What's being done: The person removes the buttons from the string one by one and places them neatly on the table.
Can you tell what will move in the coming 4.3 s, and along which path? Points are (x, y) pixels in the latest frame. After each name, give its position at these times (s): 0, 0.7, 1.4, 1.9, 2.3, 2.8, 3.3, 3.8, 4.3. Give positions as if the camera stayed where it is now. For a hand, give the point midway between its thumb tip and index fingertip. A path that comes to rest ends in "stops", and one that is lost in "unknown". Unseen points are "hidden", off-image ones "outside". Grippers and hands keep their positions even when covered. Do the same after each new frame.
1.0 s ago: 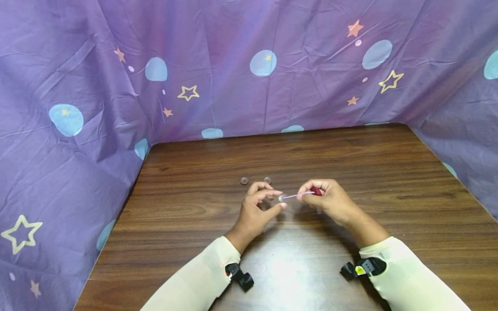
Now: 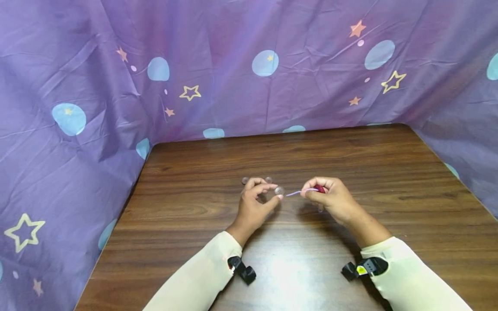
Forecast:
translucent brown button: (279, 191) (277, 182) (286, 177) (287, 176) (288, 175) (290, 177) stops
left hand: (285, 191) (284, 182) (292, 177) (294, 175) (295, 175) stops

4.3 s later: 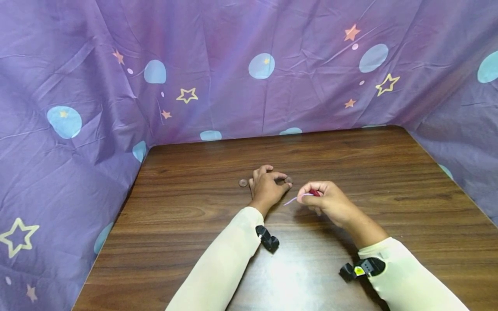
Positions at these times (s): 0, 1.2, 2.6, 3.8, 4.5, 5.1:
magenta button: (314, 193) (313, 192) (298, 195) (287, 211) (282, 216) (281, 217)
lilac string with threaded buttons: (307, 194) (307, 194) (303, 196) (300, 208) (297, 210) (297, 212)
left hand: (295, 179) (296, 178) (281, 192) (284, 215) (287, 218) (287, 218)
right hand: (305, 199) (304, 197) (300, 198) (294, 213) (291, 217) (290, 219)

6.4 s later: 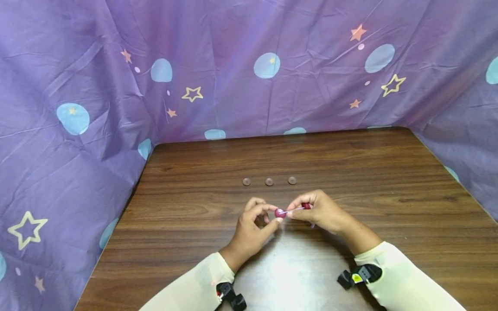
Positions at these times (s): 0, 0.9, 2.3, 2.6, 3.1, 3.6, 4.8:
magenta button: (280, 213) (273, 207) (251, 197) (248, 194) stops
left hand: (286, 214) (280, 208) (258, 197) (255, 195) stops
right hand: (294, 212) (300, 205) stops

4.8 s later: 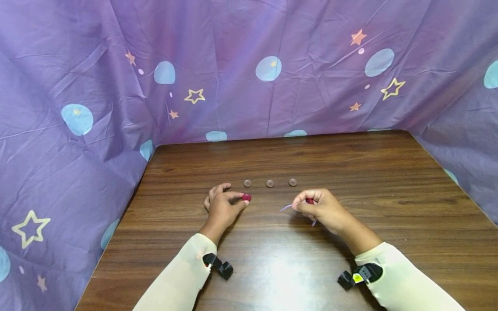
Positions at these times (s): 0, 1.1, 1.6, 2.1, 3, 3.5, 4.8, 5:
magenta button: (309, 201) (302, 199) (301, 196) (302, 192) (296, 193) (295, 195) (291, 198) (292, 198)
lilac string with threaded buttons: (299, 204) (302, 200) (305, 199) stops
left hand: (253, 198) (253, 198) (251, 196) (251, 195) (249, 193) (255, 191) (290, 197) (292, 197)
right hand: (300, 207) (302, 201) (300, 197) (305, 194) (301, 196) stops

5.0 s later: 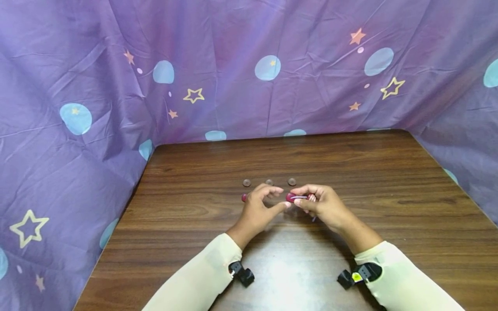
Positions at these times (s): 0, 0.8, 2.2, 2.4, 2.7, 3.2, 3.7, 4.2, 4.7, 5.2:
magenta button: (291, 198) (289, 199) (286, 198) (284, 198) (282, 196) (282, 196) (278, 194) (271, 190) (268, 192) (268, 196)
left hand: (291, 197) (296, 201) (292, 198) (291, 197) (290, 197) (289, 197) (284, 195) (278, 191) (276, 194) (277, 196)
right hand: (299, 197) (299, 199) (300, 198) (302, 196) (306, 195) (315, 189) (318, 187) (317, 187) stops

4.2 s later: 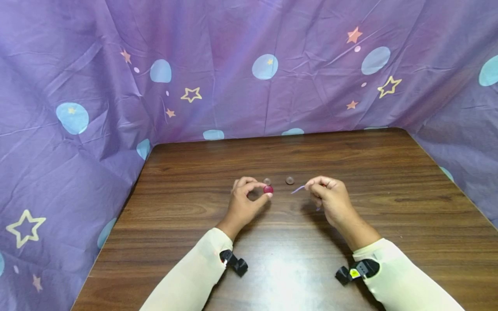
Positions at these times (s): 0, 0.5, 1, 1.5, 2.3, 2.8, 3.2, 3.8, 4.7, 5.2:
lilac string with threaded buttons: (303, 187) (303, 188) (301, 188) (301, 188) (301, 187) (305, 187) (305, 190) (306, 191) (314, 187) (320, 190)
right hand: (314, 186) (312, 187) (311, 187) (310, 187) (310, 187) (306, 189) (306, 191) (300, 188) (313, 187) (316, 187)

